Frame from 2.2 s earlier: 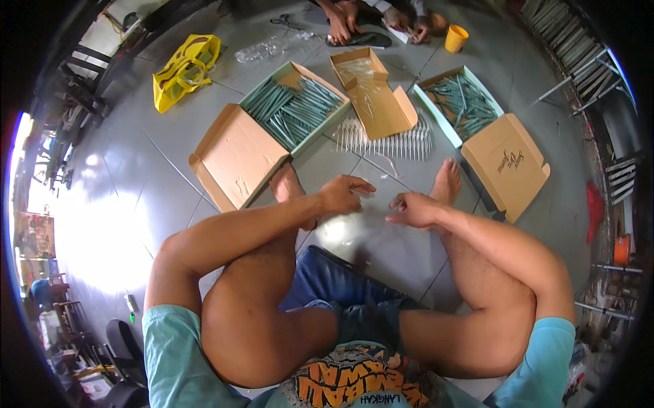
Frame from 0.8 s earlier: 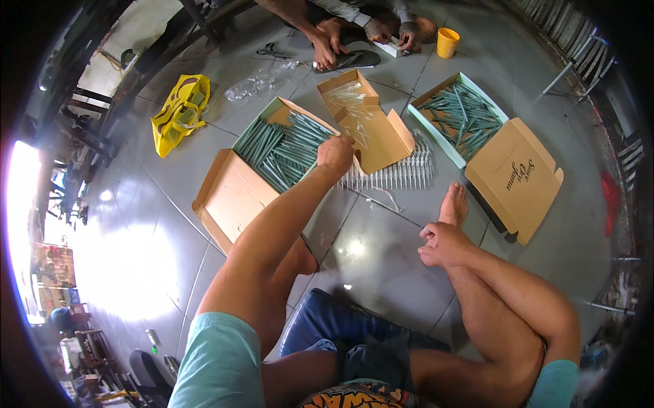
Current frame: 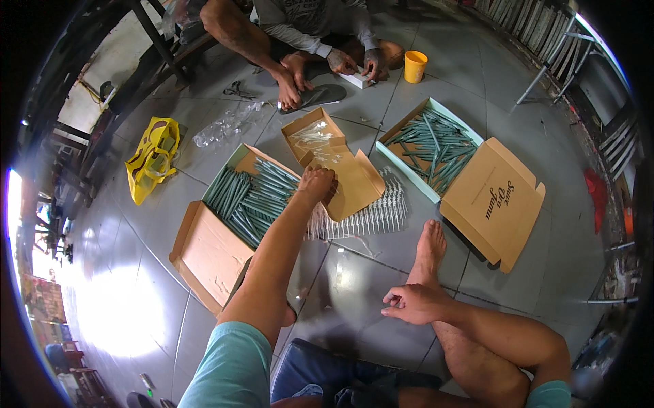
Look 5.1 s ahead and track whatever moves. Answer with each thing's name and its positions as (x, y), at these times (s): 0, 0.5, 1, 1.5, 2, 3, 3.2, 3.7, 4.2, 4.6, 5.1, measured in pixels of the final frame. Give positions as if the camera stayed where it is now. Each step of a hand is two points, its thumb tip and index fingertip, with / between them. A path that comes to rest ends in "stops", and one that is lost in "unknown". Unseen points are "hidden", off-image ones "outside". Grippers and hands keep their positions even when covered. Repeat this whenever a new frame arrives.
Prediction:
thin clear plastic sleeve: hidden hidden hidden hidden hidden hidden hidden hidden hidden (358, 246) (321, 284)
left hand: (328, 180)/(328, 179) (342, 184)/(337, 183) (341, 182)/(335, 181) (336, 185)/(333, 183) (326, 183)/(325, 183) (327, 189)/(326, 187) (324, 190)/(324, 187) (325, 189)/(326, 188) (348, 195)/(346, 187) (347, 255)/(335, 244) (326, 306)/(314, 278)
right hand: (384, 313)/(390, 301) (382, 314)/(387, 302) (381, 314)/(387, 303) (382, 314)/(387, 304) (382, 314)/(387, 304) (384, 313)/(389, 305) (383, 313)/(388, 305) (384, 311)/(389, 304) (382, 288)/(386, 287) (396, 213)/(370, 221) (318, 301)/(320, 284)

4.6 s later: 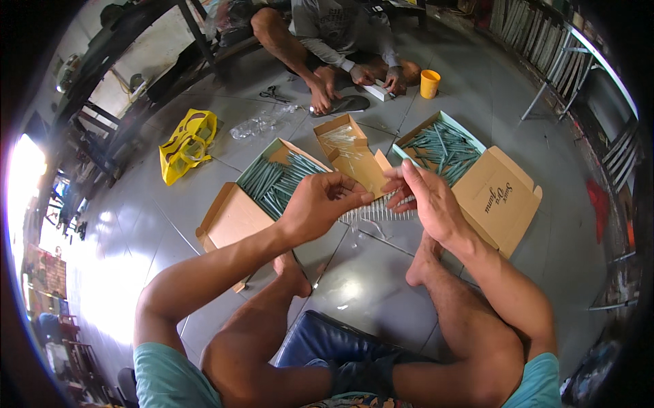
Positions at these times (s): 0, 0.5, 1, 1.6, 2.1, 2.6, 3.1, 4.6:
thin clear plastic sleeve: (376, 198) (355, 191) (357, 198) (368, 188) (335, 207) (369, 199) (375, 179) (366, 240)
left hand: (368, 202)/(359, 198) (357, 209)/(347, 199) (359, 210)/(359, 209) (351, 207)/(356, 203) (332, 220)/(330, 188) (354, 211)/(362, 210) (357, 204)/(360, 203) (356, 249)/(361, 245)
right hand: (403, 166)/(385, 182) (355, 190)/(355, 189) (354, 166)/(353, 184) (398, 144)/(385, 157) (356, 193)/(353, 201) (371, 180)/(373, 185) (363, 182)/(363, 192) (375, 241)/(377, 234)

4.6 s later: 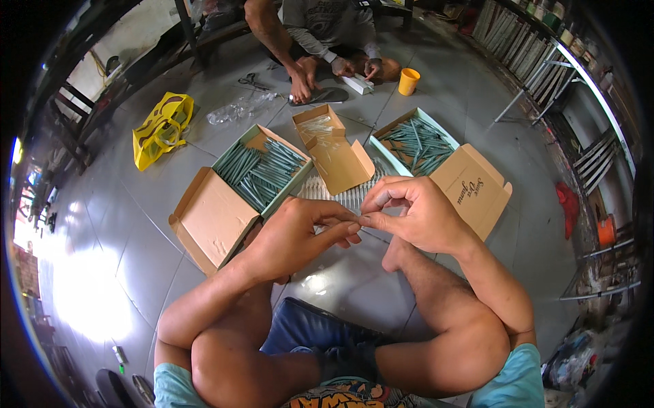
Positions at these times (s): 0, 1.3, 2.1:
thin clear plastic sleeve: (360, 218) (372, 297) (370, 286)
left hand: (351, 226)/(354, 224) (336, 311)/(342, 306) (325, 295)/(332, 298)
right hand: (369, 219)/(369, 213) (399, 295)/(403, 288) (403, 284)/(414, 283)

